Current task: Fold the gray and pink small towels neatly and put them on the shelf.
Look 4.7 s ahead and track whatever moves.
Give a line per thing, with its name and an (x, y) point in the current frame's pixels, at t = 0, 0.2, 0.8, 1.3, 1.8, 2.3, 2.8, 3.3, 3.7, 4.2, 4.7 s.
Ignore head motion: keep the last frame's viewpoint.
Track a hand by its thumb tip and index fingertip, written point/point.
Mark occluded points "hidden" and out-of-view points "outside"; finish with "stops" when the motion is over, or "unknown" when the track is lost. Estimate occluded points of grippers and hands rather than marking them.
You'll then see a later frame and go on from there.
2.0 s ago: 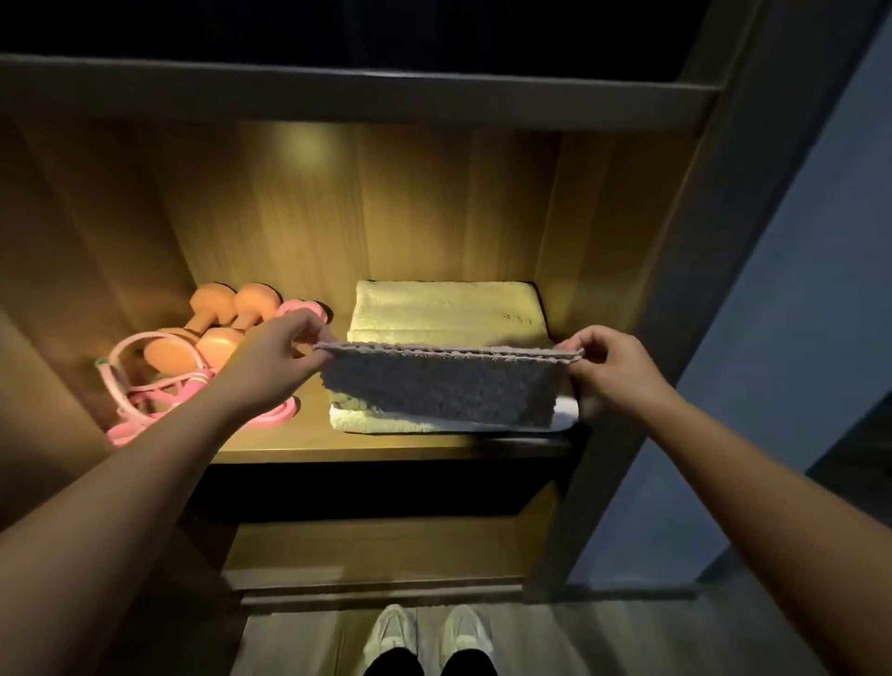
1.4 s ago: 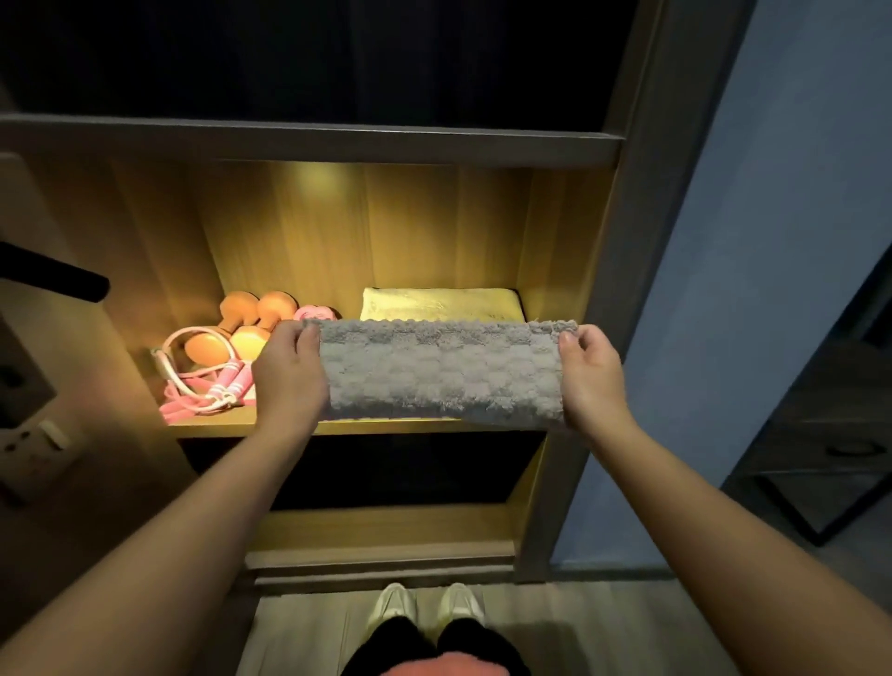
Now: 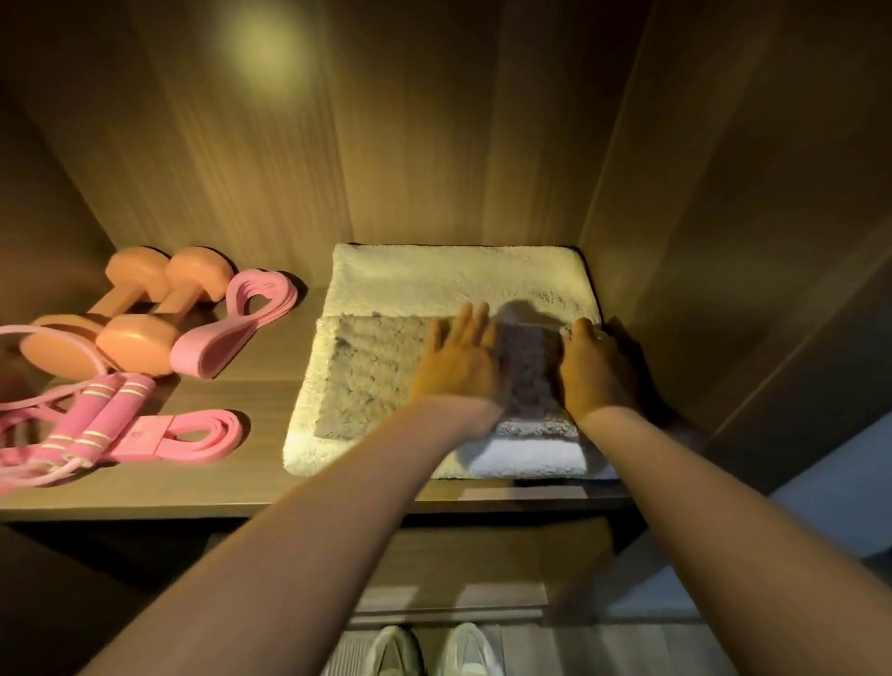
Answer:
small gray textured towel: (443, 374) (448, 376) (443, 379) (456, 380) (467, 381) (467, 381) (475, 378) (383, 364) (388, 372) (392, 375) (395, 355)
left hand: (510, 354)/(493, 302) (488, 367)/(466, 315) (411, 362)/(381, 315) (408, 363)/(372, 319) (479, 375)/(451, 311) (501, 405)/(476, 343) (477, 303)/(493, 345) (363, 340)/(370, 317) (359, 354)/(322, 345) (370, 342)/(363, 359) (323, 327)/(339, 309)
right hand: (573, 329)/(568, 351) (578, 346)/(574, 343) (469, 316)/(474, 269) (502, 372)/(521, 331) (632, 380)/(622, 382) (575, 400)/(565, 411) (505, 364)/(499, 356) (411, 420)/(410, 340) (434, 425)/(412, 372) (430, 429)/(412, 379) (449, 470)/(429, 395)

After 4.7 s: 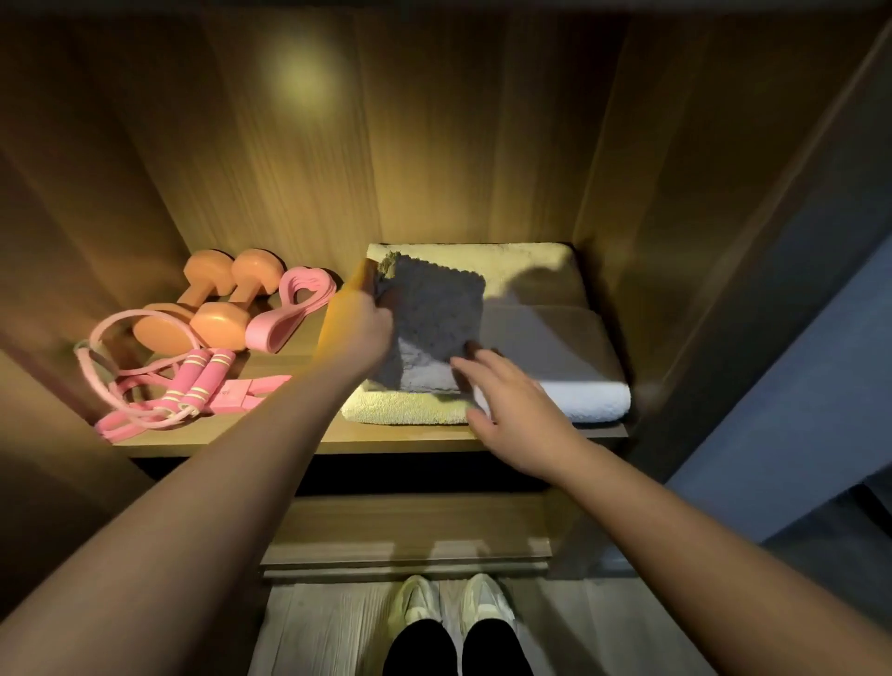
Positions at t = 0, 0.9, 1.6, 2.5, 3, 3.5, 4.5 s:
small gray textured towel: (426, 323) outside outside (432, 663) (403, 651) outside outside
left hand: (374, 304)/(386, 291) outside (362, 626)/(354, 582) (280, 537)/(335, 531) (218, 548)/(260, 532) (230, 633)/(258, 495) (271, 560)/(303, 556)
right hand: (467, 404)/(452, 352) outside outside (490, 659)/(529, 625) outside outside outside/(541, 638)

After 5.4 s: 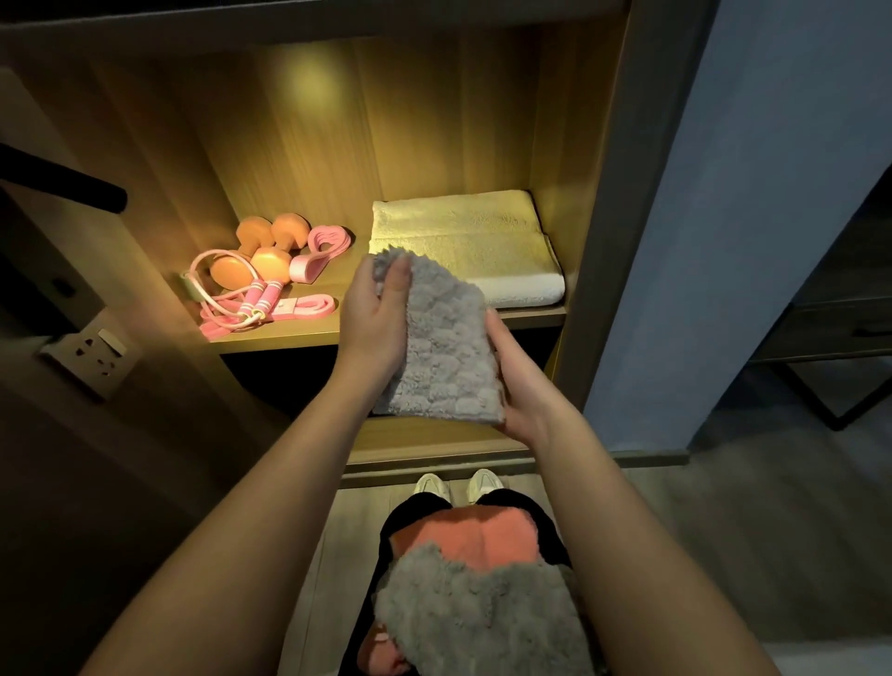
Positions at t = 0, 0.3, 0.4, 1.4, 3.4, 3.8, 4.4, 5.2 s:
small gray textured towel: (439, 342) (445, 350) (447, 353) (458, 362) (418, 201) (412, 210) stops
left hand: (403, 254)/(412, 264) (401, 274)/(400, 288) (402, 286)/(399, 308) (409, 337)/(406, 359) unknown
right hand: (482, 308)/(440, 338) (493, 303)/(493, 336) (499, 303)/(505, 340) (507, 317)/(492, 354) (442, 197)/(446, 201) (443, 201)/(451, 186) (423, 211)/(433, 194) (446, 288)/(457, 256)

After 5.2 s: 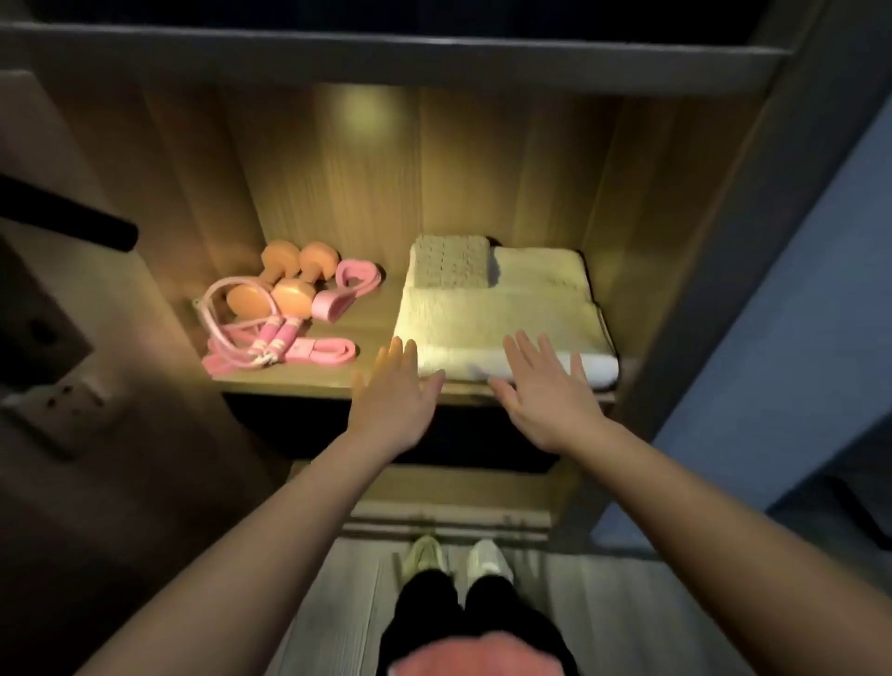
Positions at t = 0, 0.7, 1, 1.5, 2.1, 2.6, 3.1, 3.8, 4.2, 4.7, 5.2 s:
small gray textured towel: outside outside outside outside outside outside outside (552, 588) (512, 403) (492, 357) (492, 360)
left hand: (440, 367)/(410, 338) outside/(463, 651) outside outside outside outside (459, 673)/(457, 655) (342, 415)/(373, 412) (402, 336)/(413, 323) (432, 324)/(427, 293) (484, 331)/(473, 304)
right hand: (493, 373)/(507, 333) outside/(504, 645) outside outside outside (542, 672)/outside (766, 520)/(772, 562) (743, 451)/(732, 462) (615, 345)/(606, 353) (562, 331)/(565, 317) (510, 332)/(520, 310)

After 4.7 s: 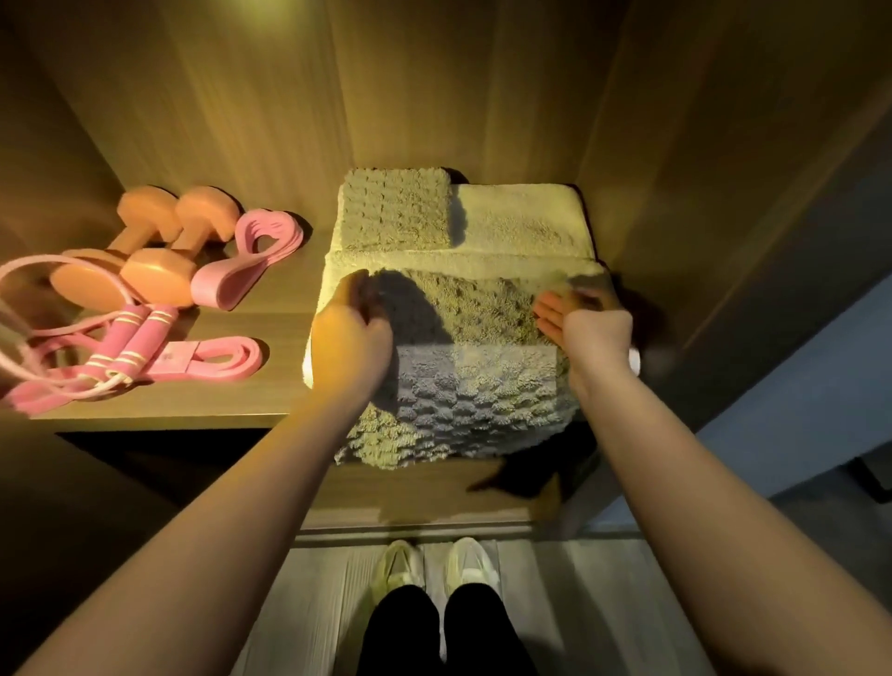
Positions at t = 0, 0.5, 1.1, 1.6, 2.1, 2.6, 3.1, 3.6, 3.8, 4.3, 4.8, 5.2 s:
small gray textured towel: (460, 365) (462, 366) (455, 362) (459, 354) (464, 357) (462, 359) (463, 354) (460, 354) (462, 370) (467, 377) (459, 322) (462, 317)
left hand: (368, 314)/(359, 266) (447, 322)/(430, 277) (362, 288)/(354, 275) (346, 262)/(342, 265) (459, 306)/(452, 265) (391, 304)/(355, 266) (334, 448)/(323, 438) (361, 450)/(362, 456) (351, 479)/(345, 491) (285, 481)/(322, 442) (329, 271)/(332, 286) (341, 266)/(341, 268)
right hand: (562, 313)/(564, 291) (485, 318)/(499, 281) (564, 284)/(568, 290) (577, 271)/(574, 273) (476, 301)/(471, 267) (520, 300)/(552, 272) (593, 451)/(601, 428) (563, 448)/(563, 454) (582, 474)/(578, 479) (647, 460)/(629, 434) (599, 270)/(591, 283) (572, 268)/(572, 279)

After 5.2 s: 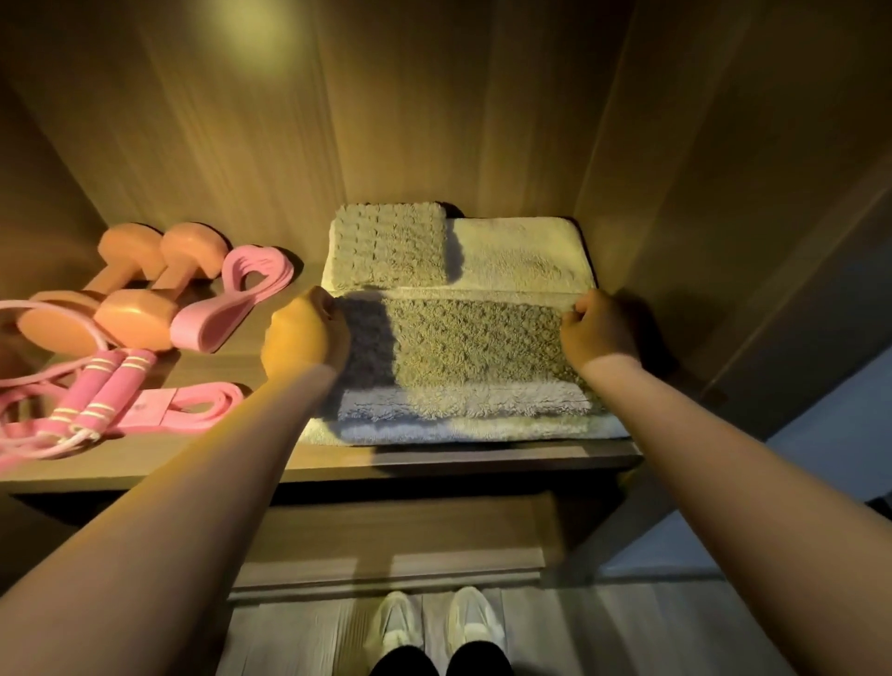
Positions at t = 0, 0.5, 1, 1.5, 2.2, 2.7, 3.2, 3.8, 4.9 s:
small gray textured towel: (460, 357) (460, 358) (456, 355) (484, 433) (466, 396) (464, 352) (452, 355) (442, 354) (478, 355)
left hand: (331, 307)/(332, 308) (352, 311)/(337, 306) (301, 296)/(321, 302) (103, 298)/(157, 334) (278, 346)/(286, 337) (346, 301)/(341, 276) (501, 348)/(468, 295) (397, 360)/(355, 311) (398, 358)/(357, 312)
right hand: (573, 305)/(574, 316) (561, 318)/(570, 325) (592, 325)/(592, 314) (765, 343)/(747, 381) (624, 319)/(628, 351) (562, 299)/(569, 311) (560, 300)/(569, 309) (529, 272)/(545, 247) (615, 393)/(588, 399)

